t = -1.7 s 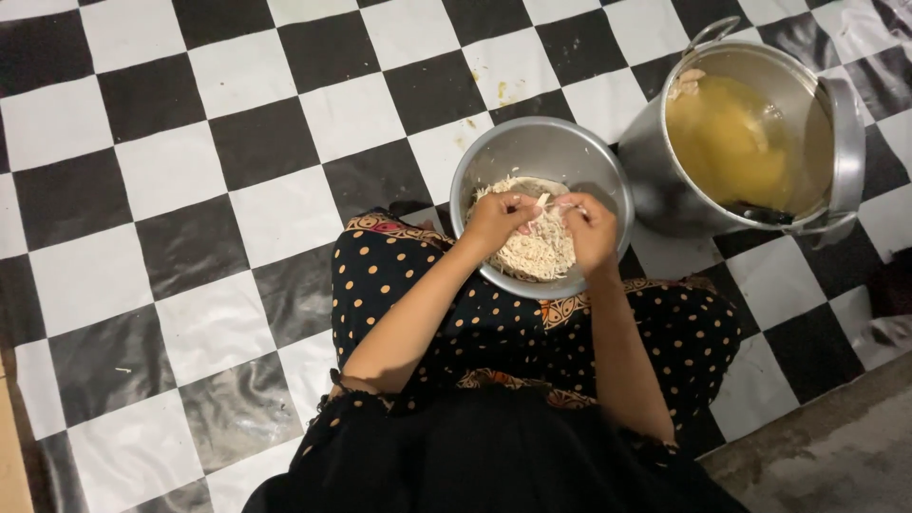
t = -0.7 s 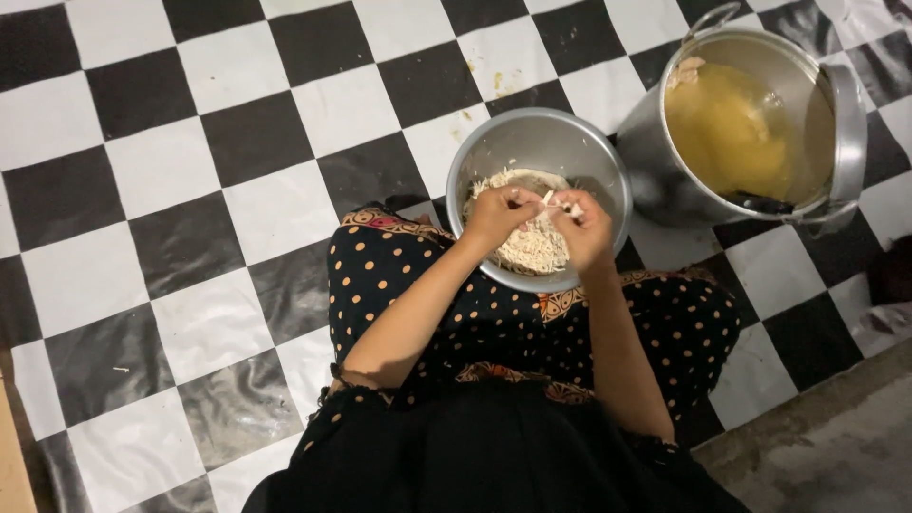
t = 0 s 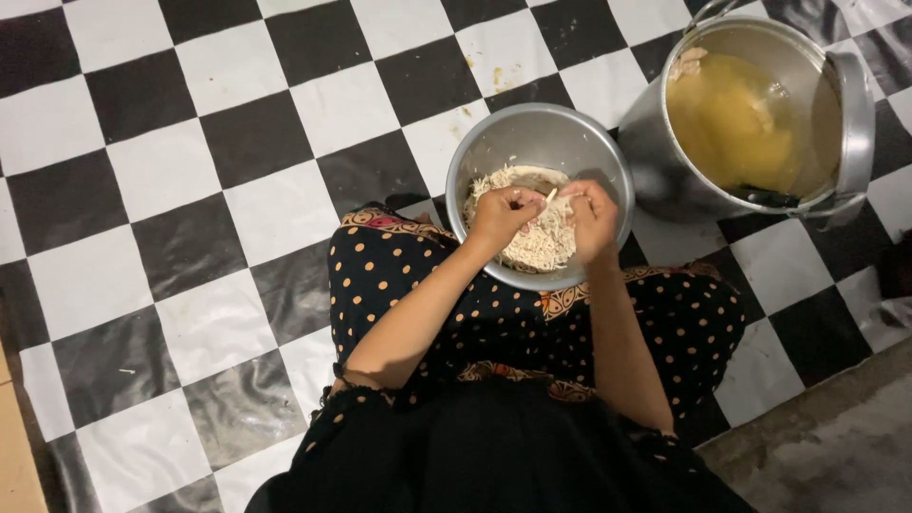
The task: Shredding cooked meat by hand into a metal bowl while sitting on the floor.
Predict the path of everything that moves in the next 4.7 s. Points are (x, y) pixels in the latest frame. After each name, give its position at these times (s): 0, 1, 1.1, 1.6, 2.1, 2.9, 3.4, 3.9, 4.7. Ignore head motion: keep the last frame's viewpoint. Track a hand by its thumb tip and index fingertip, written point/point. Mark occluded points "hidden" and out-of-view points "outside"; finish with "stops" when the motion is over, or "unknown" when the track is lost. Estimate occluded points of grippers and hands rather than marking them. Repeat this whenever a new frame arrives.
left hand: (539, 208)/(540, 200) (550, 219)/(548, 209) (556, 223)/(545, 215) (555, 218)/(549, 203) (543, 208)/(538, 197) stops
right hand: (574, 201)/(562, 193) (568, 202)/(561, 175) (565, 216)/(560, 180) (559, 211)/(570, 190) (566, 211)/(556, 201) (560, 212)/(555, 204) stops

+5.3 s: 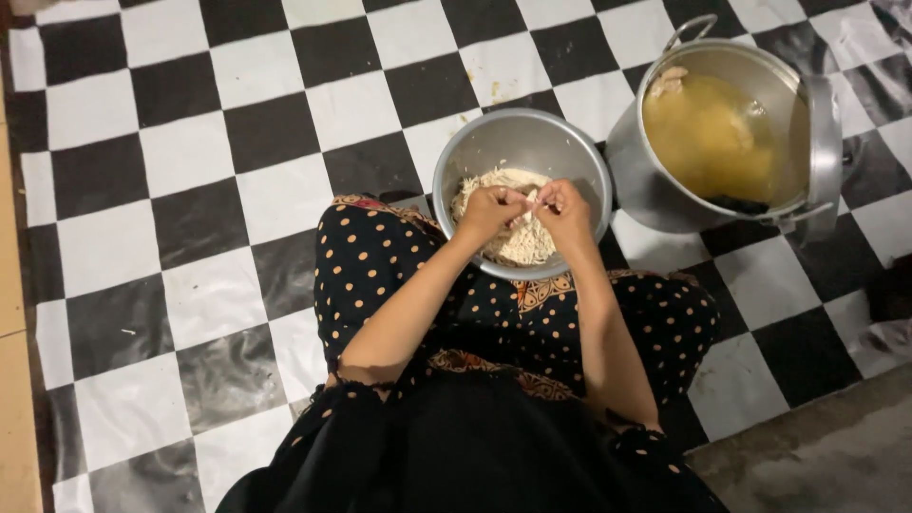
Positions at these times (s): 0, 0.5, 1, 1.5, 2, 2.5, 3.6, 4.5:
left hand: (523, 211)/(524, 203) (522, 210)/(522, 202) (522, 211)/(523, 205) (525, 213)/(528, 205) (527, 216)/(528, 209) (529, 217)/(530, 209) (535, 213)/(534, 209) (498, 205)/(494, 209)
right hand: (534, 208)/(539, 198) (536, 208)/(539, 194) (534, 210)/(539, 196) (539, 211)/(541, 200) (535, 210)/(544, 197) (545, 206)/(543, 194) (543, 213)/(545, 198) (560, 221)/(547, 210)

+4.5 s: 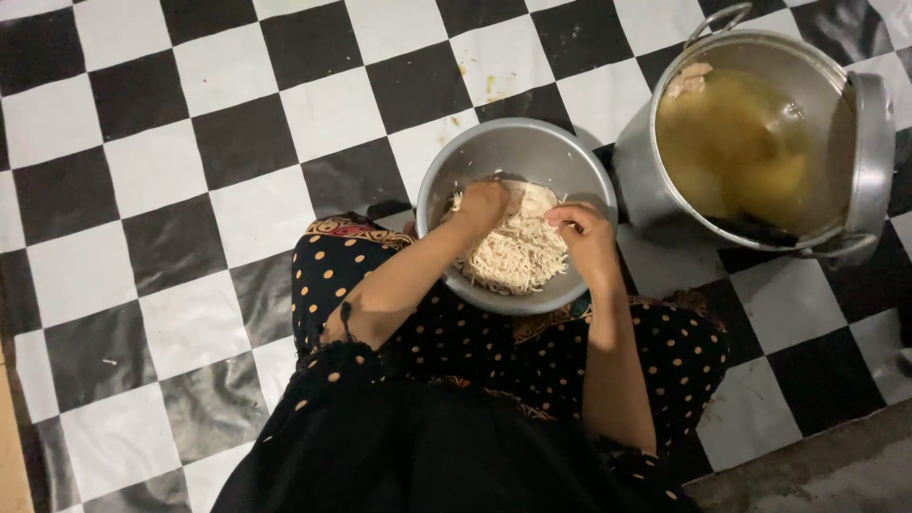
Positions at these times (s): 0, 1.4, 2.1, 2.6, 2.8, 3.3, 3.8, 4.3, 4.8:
piece of pale cooked chicken: hidden (530, 213) (537, 217) (540, 219) (543, 221) (542, 221) (538, 222) (548, 228) hidden
left hand: (497, 201)/(494, 204) (524, 208)/(525, 203) (529, 231)/(526, 221) (533, 229)/(532, 223) (538, 231)/(537, 225) (535, 233)/(536, 226) (528, 230)/(532, 222) (536, 238)/(537, 228) (545, 258)/(544, 262)
right hand: (560, 227)/(546, 215) (567, 230)/(563, 210) (558, 233)/(550, 220) (557, 237)/(558, 226) (551, 236)/(550, 225) (563, 229)/(555, 220) (551, 234)/(545, 219) (547, 234)/(547, 218) (582, 224)/(577, 211)

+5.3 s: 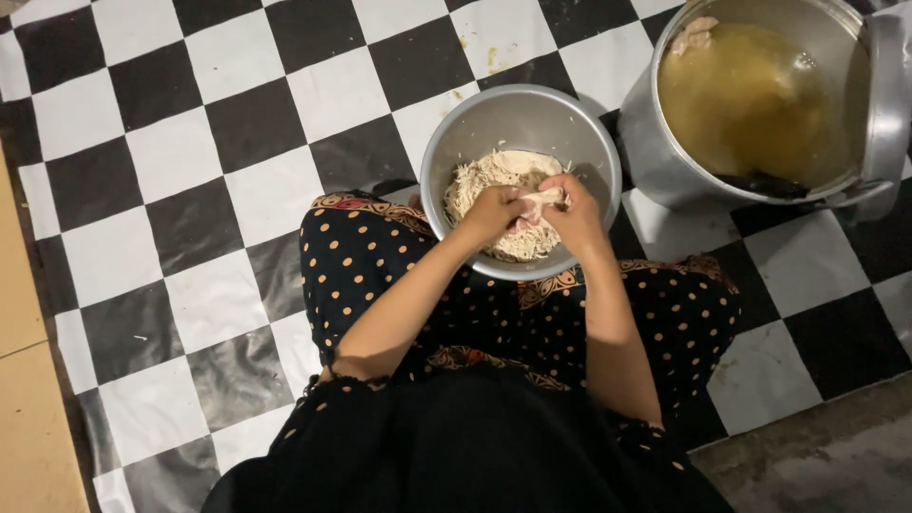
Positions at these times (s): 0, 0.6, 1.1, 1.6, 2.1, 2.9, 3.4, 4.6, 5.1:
piece of pale cooked chicken: (537, 202) (525, 191) (521, 190) (517, 192) (518, 193) (511, 190) (504, 188) (520, 196) (513, 188)
right hand: (542, 212)/(540, 191) (539, 204)/(536, 184) (539, 203)/(539, 185) (535, 208)/(534, 178) (541, 200)/(535, 177) (539, 199)/(533, 187) (549, 197)/(540, 189) (541, 205)/(546, 166) (533, 199)/(535, 184)

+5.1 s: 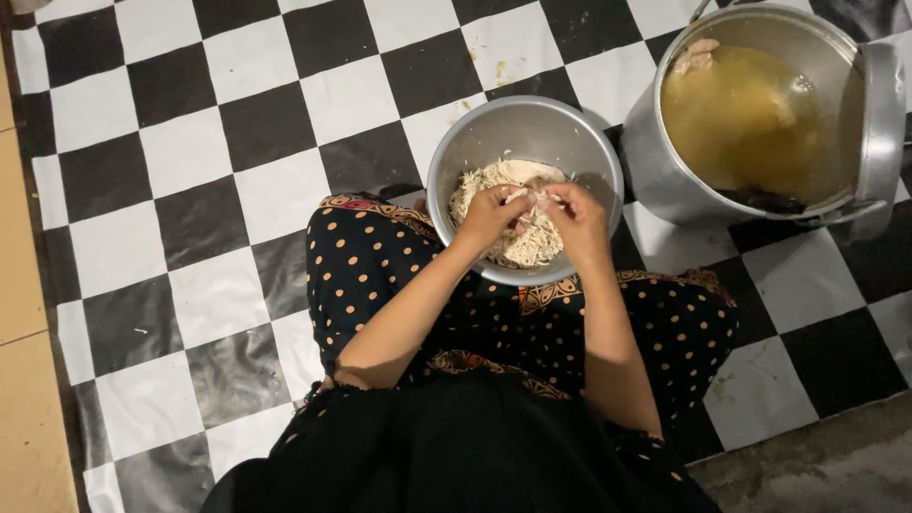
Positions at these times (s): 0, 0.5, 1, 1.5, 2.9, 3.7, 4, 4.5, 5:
piece of pale cooked chicken: (522, 195) (531, 195) (530, 196) (530, 197) (535, 197) (536, 203) (539, 205) (547, 202) (560, 201)
left hand: (529, 202)/(529, 202) (528, 191)/(531, 179) (529, 204)/(527, 184) (526, 204)/(528, 188) (533, 208)/(534, 188) (532, 212)/(535, 192) (532, 214)/(541, 185) (534, 209)/(537, 174) (548, 204)/(554, 165)

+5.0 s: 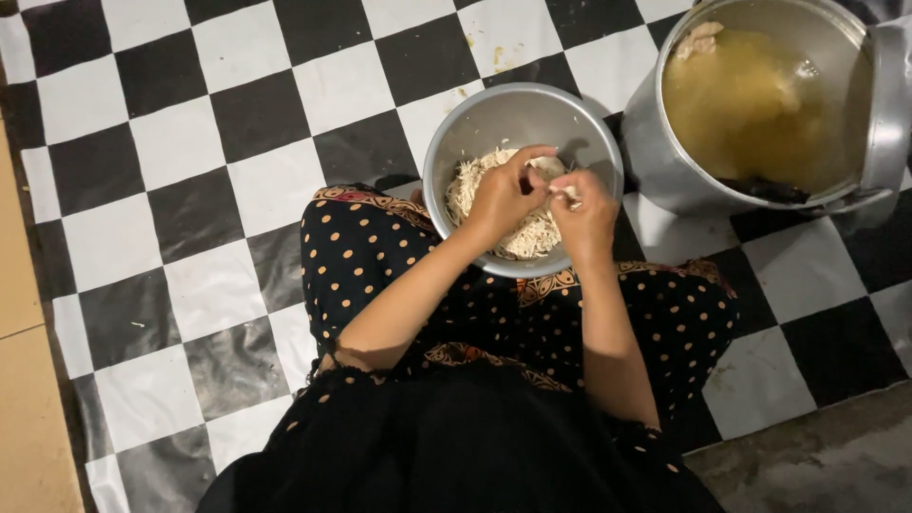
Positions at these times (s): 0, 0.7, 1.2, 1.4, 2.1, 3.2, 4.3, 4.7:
left hand: (548, 194)/(555, 154) (536, 200)/(535, 187) (542, 205)/(538, 190) (535, 207)/(532, 197) (532, 198)/(530, 194) (534, 204)/(533, 174) (538, 203)/(537, 182) (540, 202)/(540, 171)
right hand: (560, 195)/(556, 186) (547, 203)/(554, 182) (549, 199)/(553, 183) (544, 204)/(552, 187) (542, 198)/(545, 184) (554, 199)/(545, 185) (562, 197)/(552, 186) (541, 198)/(543, 183)

